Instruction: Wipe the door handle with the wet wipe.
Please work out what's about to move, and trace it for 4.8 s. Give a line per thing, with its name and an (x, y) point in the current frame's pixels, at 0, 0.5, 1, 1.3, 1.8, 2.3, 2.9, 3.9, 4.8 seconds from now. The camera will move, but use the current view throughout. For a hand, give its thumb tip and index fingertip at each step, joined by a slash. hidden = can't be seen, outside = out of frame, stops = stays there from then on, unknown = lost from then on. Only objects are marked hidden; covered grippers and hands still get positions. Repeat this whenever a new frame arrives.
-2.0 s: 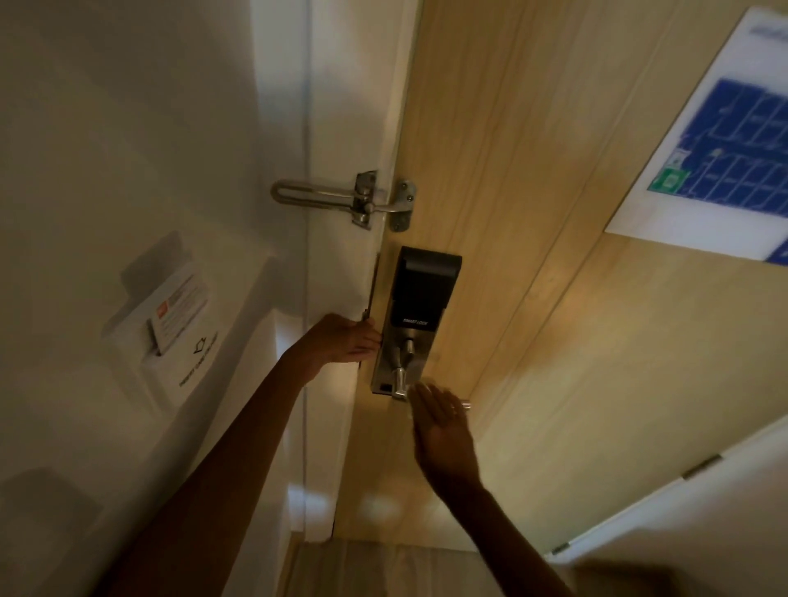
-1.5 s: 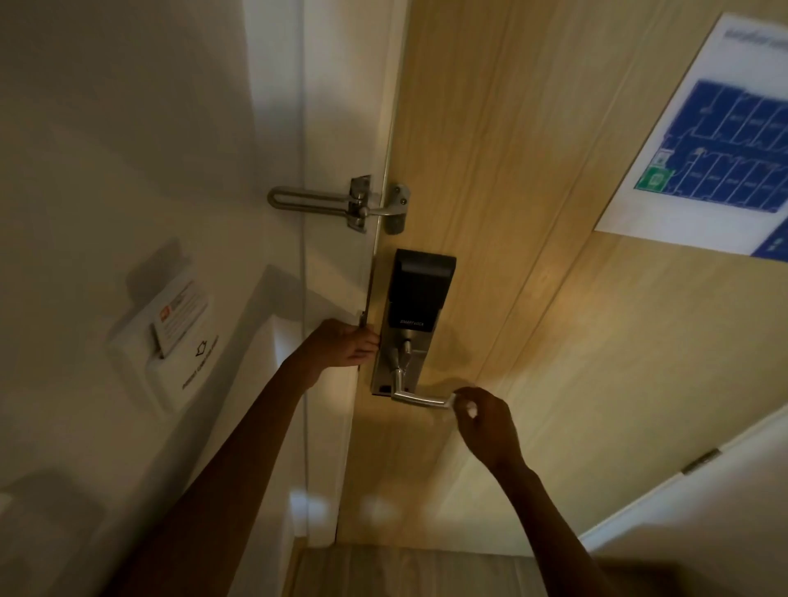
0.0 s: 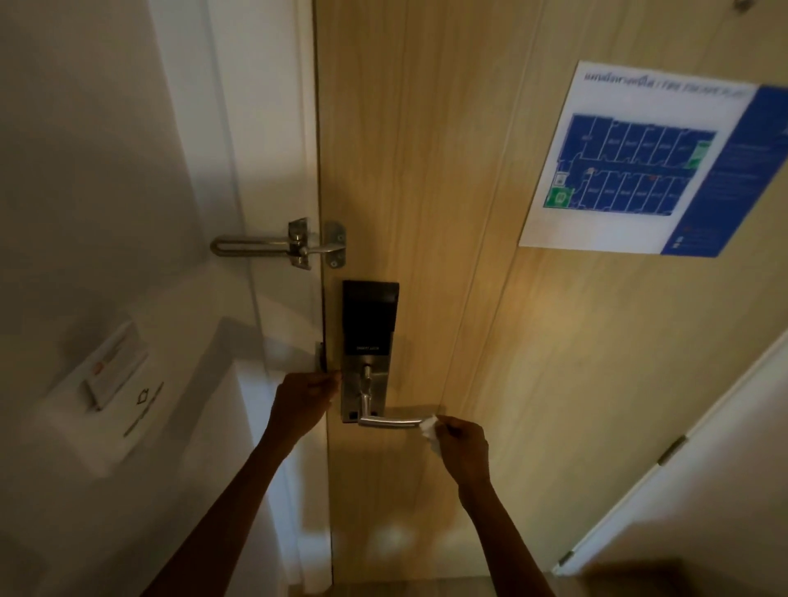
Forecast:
white wet wipe: (430, 430) (419, 427) (395, 421) (378, 427) (410, 417) hidden hidden (363, 437) (364, 418)
left hand: (339, 378)/(343, 388) (340, 377)/(341, 398) (340, 380)/(344, 392) (341, 377)/(340, 395) (341, 379)/(343, 393) (335, 375)/(329, 406) (335, 383)/(336, 406) (332, 383)/(336, 396) (335, 378)/(339, 394)
right hand: (431, 420)/(422, 421) (427, 422)/(420, 408) (405, 419)/(399, 423) (389, 428)/(384, 427) (421, 418)/(417, 426) (378, 432)/(377, 430) (390, 423)/(385, 428) (388, 433)/(365, 425) (387, 420)/(356, 414)

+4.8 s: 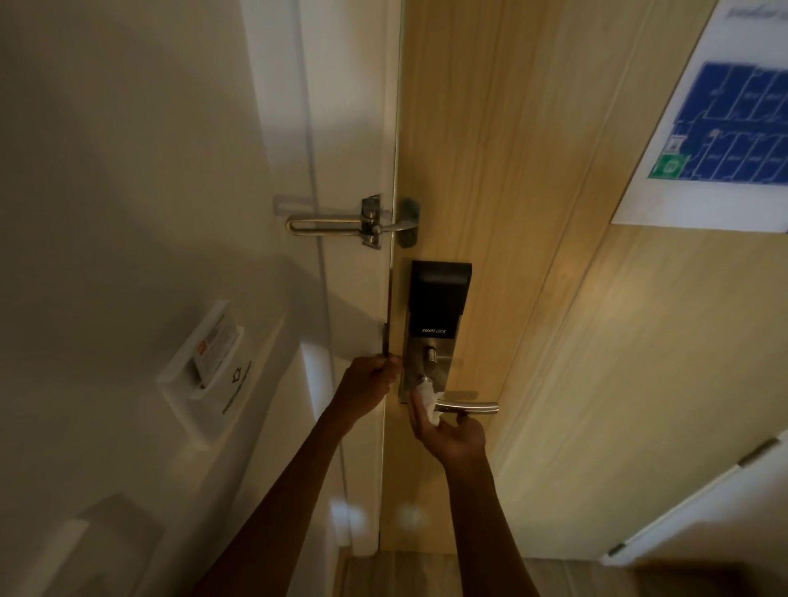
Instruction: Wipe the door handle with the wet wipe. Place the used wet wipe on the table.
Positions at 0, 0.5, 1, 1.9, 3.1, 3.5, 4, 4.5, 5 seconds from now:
white wet wipe: (426, 399) (426, 398) (427, 397) (472, 401) (496, 412) (542, 410) (754, 491) outside outside
left hand: (399, 358)/(402, 374) (400, 356)/(404, 374) (400, 357)/(402, 374) (398, 358)/(403, 376) (403, 358)/(398, 380) (405, 416)/(406, 444) (611, 442)/(595, 468) outside outside

